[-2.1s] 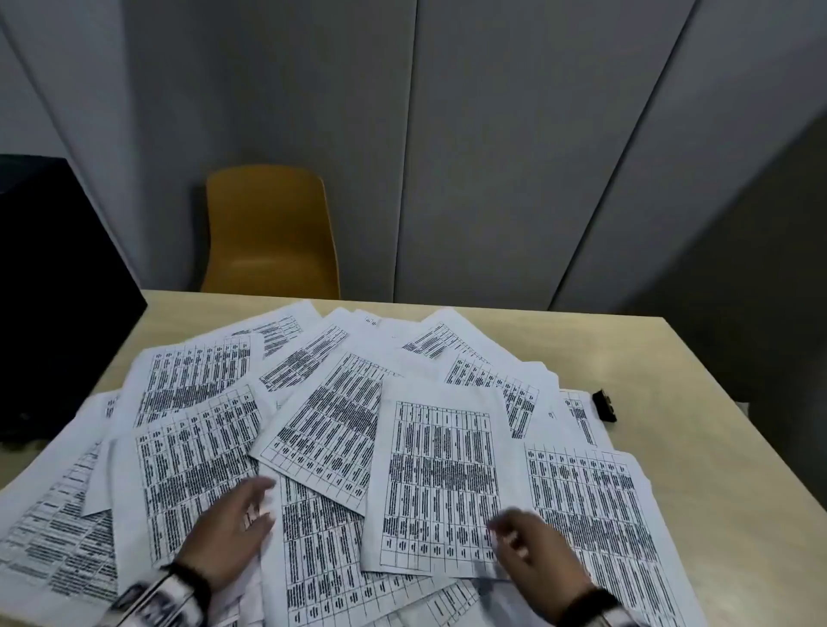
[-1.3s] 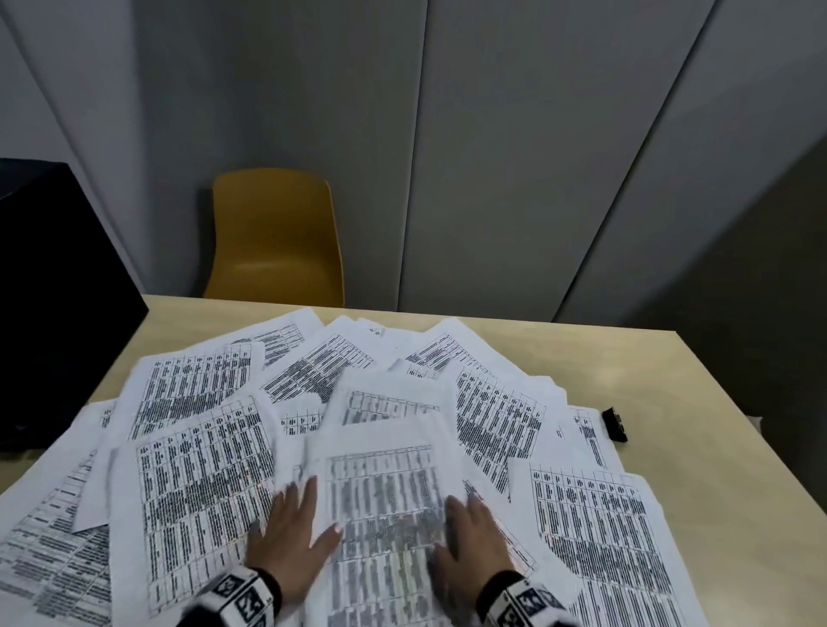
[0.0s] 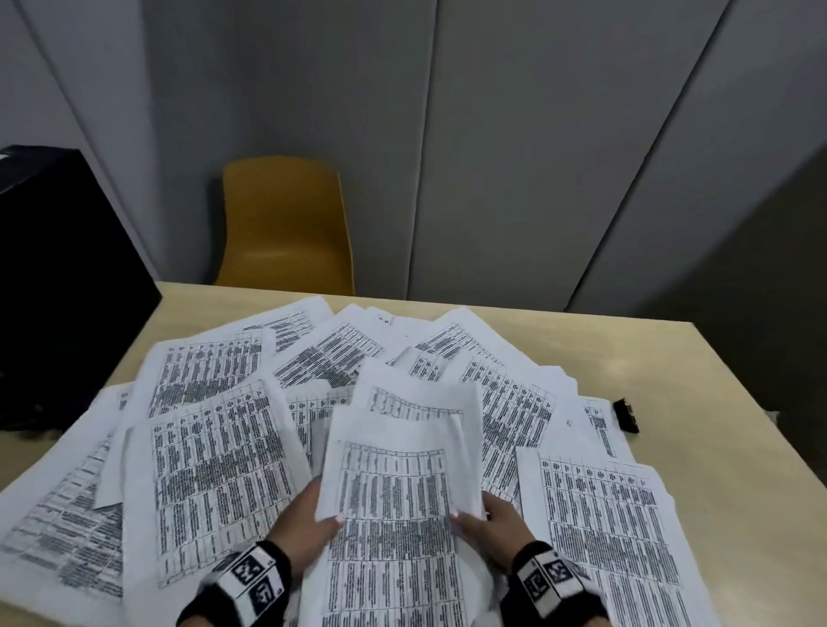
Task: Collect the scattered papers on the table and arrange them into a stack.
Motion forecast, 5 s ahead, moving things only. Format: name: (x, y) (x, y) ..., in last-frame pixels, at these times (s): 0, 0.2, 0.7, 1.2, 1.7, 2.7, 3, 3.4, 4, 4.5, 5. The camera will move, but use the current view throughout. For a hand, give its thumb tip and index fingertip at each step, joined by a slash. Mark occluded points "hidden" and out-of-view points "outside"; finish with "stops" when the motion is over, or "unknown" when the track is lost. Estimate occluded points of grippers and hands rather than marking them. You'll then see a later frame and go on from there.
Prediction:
bunch of printed sheets: (394, 524) (402, 531) (405, 531) (408, 527) (409, 531) (452, 588) hidden hidden hidden hidden hidden
bunch of printed sheets: (217, 481) (214, 480) (265, 476) (270, 481) (243, 446) (336, 469) (362, 496) (366, 503) (336, 491) (348, 495) (344, 493)
bunch of printed sheets: (614, 537) (614, 537) (614, 537) (614, 537) (614, 537) (614, 537) (614, 537) (614, 537) (601, 557) (560, 523) (518, 501)
left hand: (344, 522)/(338, 474) (281, 499)/(263, 461) (224, 533)/(175, 500) (250, 521)/(245, 510) (217, 501)/(212, 500) (294, 511)/(285, 496) (314, 529)/(311, 516) (336, 527)/(308, 495) (286, 533)/(280, 514) (300, 530)/(294, 509) (294, 527)/(287, 512)
right hand: (450, 512)/(451, 510) (467, 527)/(464, 514) (467, 536)/(469, 519) (466, 531)/(470, 517) (472, 532)/(471, 519) (473, 506)/(460, 530) (455, 543)/(461, 535) (454, 564)/(453, 548) (624, 565)/(701, 560) (619, 534)/(635, 540) (575, 509)/(623, 506)

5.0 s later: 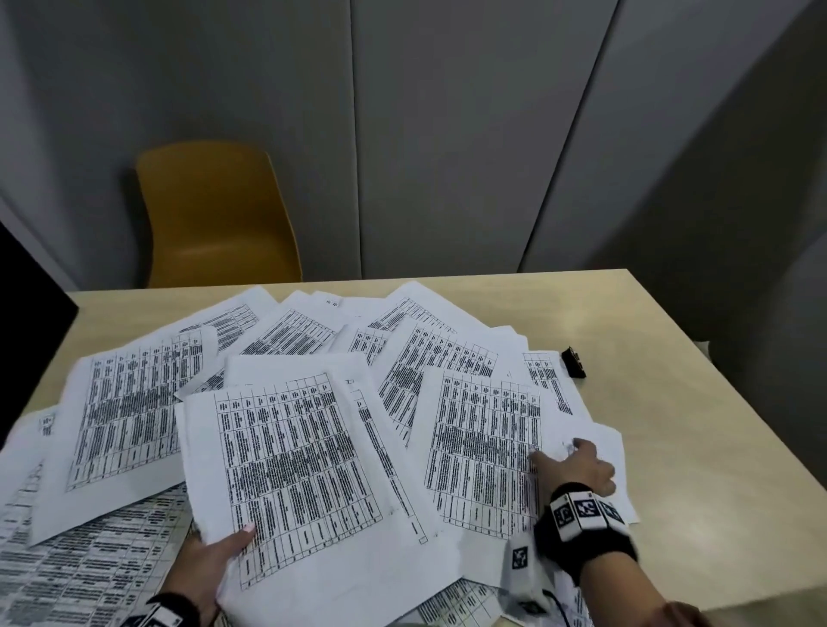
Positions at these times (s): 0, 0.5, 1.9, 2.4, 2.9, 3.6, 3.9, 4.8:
bunch of printed sheets: (304, 481) (300, 480) (302, 480) (302, 480) (299, 479) (240, 457) (221, 448) (197, 437)
bunch of printed sheets: (481, 459) (468, 456) (517, 413) (506, 412) (536, 383) (383, 479) (345, 499) (333, 493)
left hand: (258, 524)/(249, 510) (256, 526)/(248, 515) (256, 526)/(245, 510) (255, 524)/(242, 508) (254, 525)/(235, 511) (264, 498)/(254, 499) (280, 531)/(258, 497) unknown
right hand: (533, 456)/(576, 447) (506, 432)/(547, 426) (556, 422)/(569, 427) (553, 413)/(566, 422) (560, 414)/(559, 422) (426, 453)/(444, 435) (389, 479)/(404, 459) (552, 458)/(600, 448)

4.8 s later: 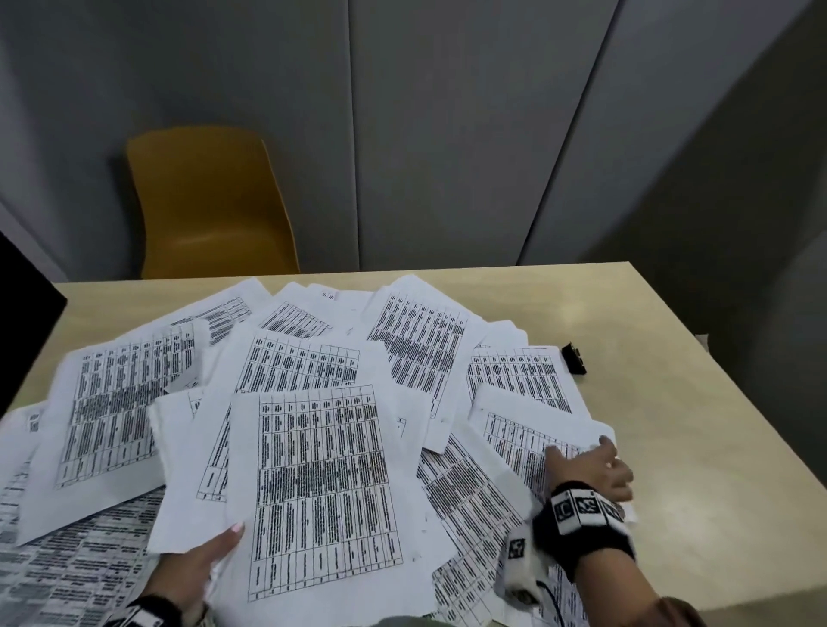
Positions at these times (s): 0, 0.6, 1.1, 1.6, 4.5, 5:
bunch of printed sheets: (189, 434) (177, 427) (172, 427) (174, 424) hidden hidden
bunch of printed sheets: (416, 343) (416, 343) (419, 348) (440, 420) (358, 423) hidden
right hand: (551, 456)/(599, 445) (500, 421)/(509, 426) (463, 415)/(461, 418) (540, 450)/(572, 437) (436, 477)/(433, 458) unknown

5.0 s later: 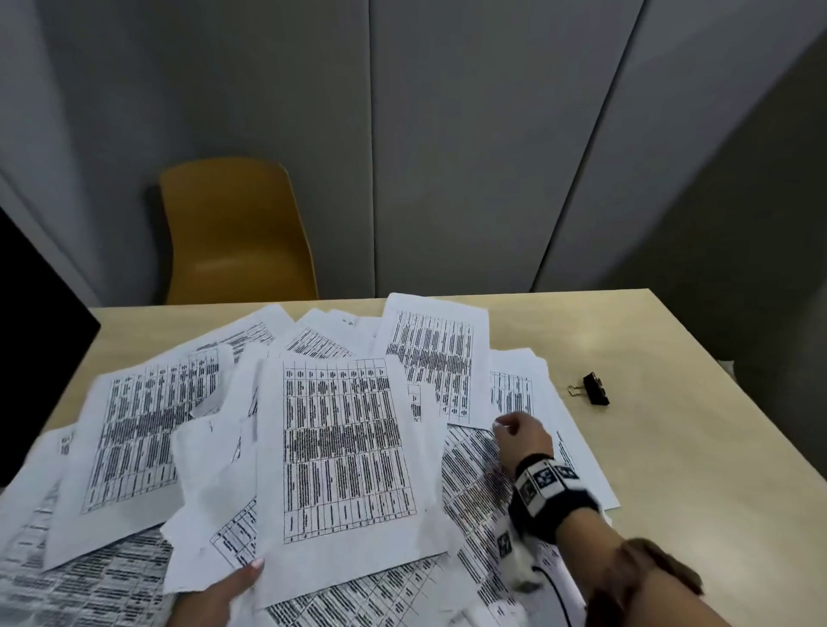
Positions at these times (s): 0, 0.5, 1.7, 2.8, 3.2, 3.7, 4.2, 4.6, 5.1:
bunch of printed sheets: hidden hidden (339, 453) (340, 452) (342, 451) (342, 453) (297, 399) hidden hidden
bunch of printed sheets: (433, 358) hidden (472, 452) (508, 441) (545, 388) (537, 293) (383, 431) (362, 458) (343, 457)

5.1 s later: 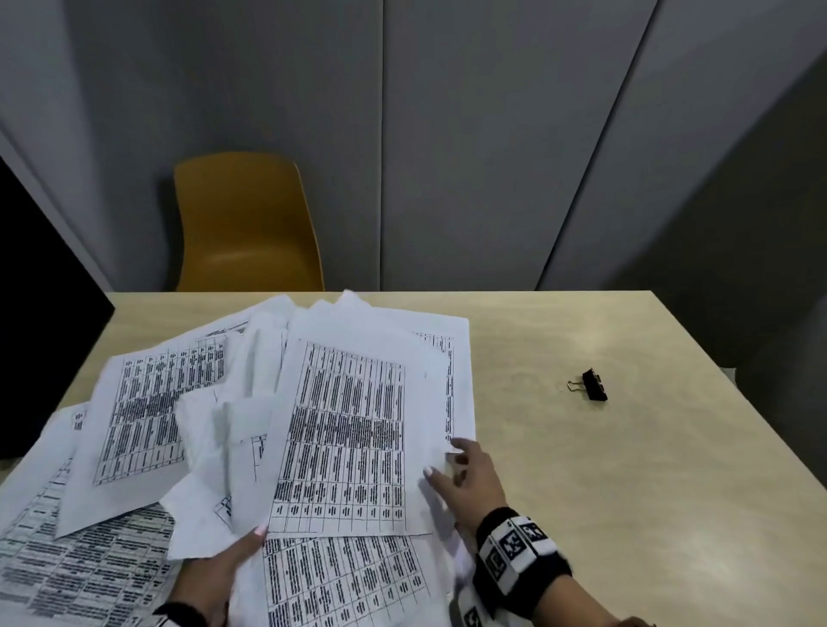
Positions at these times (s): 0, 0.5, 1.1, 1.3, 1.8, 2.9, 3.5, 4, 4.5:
bunch of printed sheets: (346, 440) (400, 424) (452, 435) (456, 433) (448, 438) (441, 441) (438, 449) (465, 434) hidden
bunch of printed sheets: (152, 411) (152, 411) (199, 427) (231, 435) (232, 433) (244, 429) (132, 396) (328, 395) (427, 430)
printed paper sheet: (84, 562) (84, 562) (85, 543) (86, 537) (222, 590) (248, 584) (96, 532) (357, 498) (375, 559)
left hand: (268, 524)/(260, 503) (313, 497)/(305, 485) (261, 525)/(232, 489) (252, 534)/(229, 489) (217, 533)/(186, 520) (210, 522)/(199, 527) outside (275, 466)/(272, 449) (352, 501)/(333, 494)
right hand: (424, 467)/(449, 437) (443, 496)/(449, 479) (465, 503)/(483, 522) (480, 505)/(494, 527) (484, 497)/(507, 511) (485, 503)/(494, 508) (464, 504)/(477, 495) (466, 514)/(477, 508) (455, 503)/(476, 492)

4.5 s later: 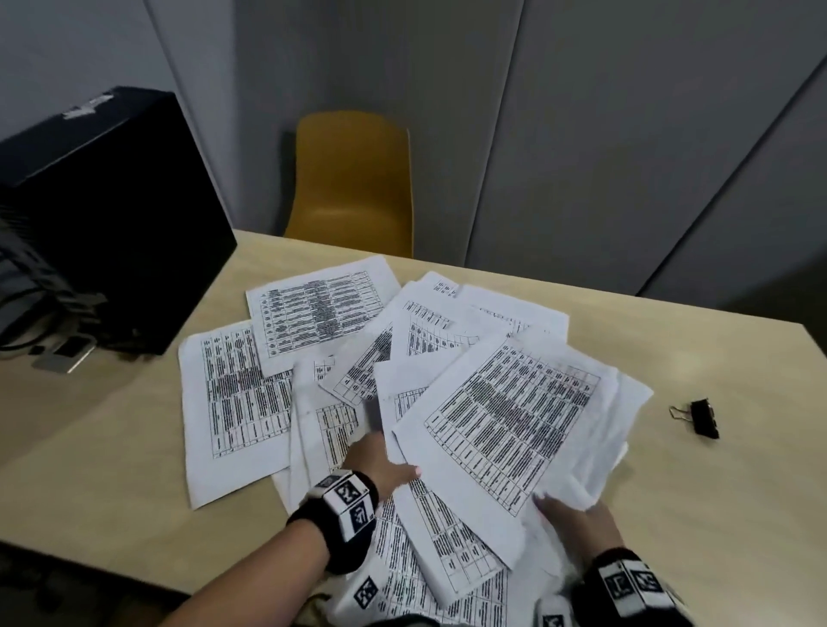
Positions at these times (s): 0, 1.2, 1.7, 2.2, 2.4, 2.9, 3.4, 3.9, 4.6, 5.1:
bunch of printed sheets: (510, 420) (538, 401) (537, 410) (541, 406) (536, 412) (536, 416) (535, 417) (532, 422) stops
printed paper sheet: (439, 530) (447, 497) (436, 479) (452, 496) (449, 510) (453, 519) (452, 523) stops
printed paper sheet: (320, 310) (320, 310) (320, 310) (320, 310) (320, 310) (320, 310) (320, 310) (338, 292) (387, 274) (414, 287)
printed paper sheet: (362, 365) (377, 354) (423, 310) (373, 347) (365, 352) (332, 389) (334, 395) (346, 393) (342, 382) (322, 387)
printed paper sheet: (239, 401) (239, 401) (239, 401) (239, 401) (239, 401) (223, 386) (240, 375) (258, 365) (293, 325) (264, 315)
left hand: (420, 467)/(402, 456) (344, 409)/(336, 390) (373, 367)/(352, 347) (351, 447)/(342, 441) (351, 413)/(344, 419) (294, 444)/(261, 444) (278, 444)/(271, 438) (312, 461)/(315, 446) (289, 426)/(294, 419) (248, 427)/(247, 427)
right hand: (524, 500)/(544, 495) (537, 501)/(550, 489) (387, 550)/(415, 558) (548, 501)/(561, 488) (550, 505)/(557, 489) (537, 493)/(554, 496) (534, 498)/(550, 500) (545, 512)/(549, 501) (527, 503)/(551, 489) (535, 504)/(549, 486)

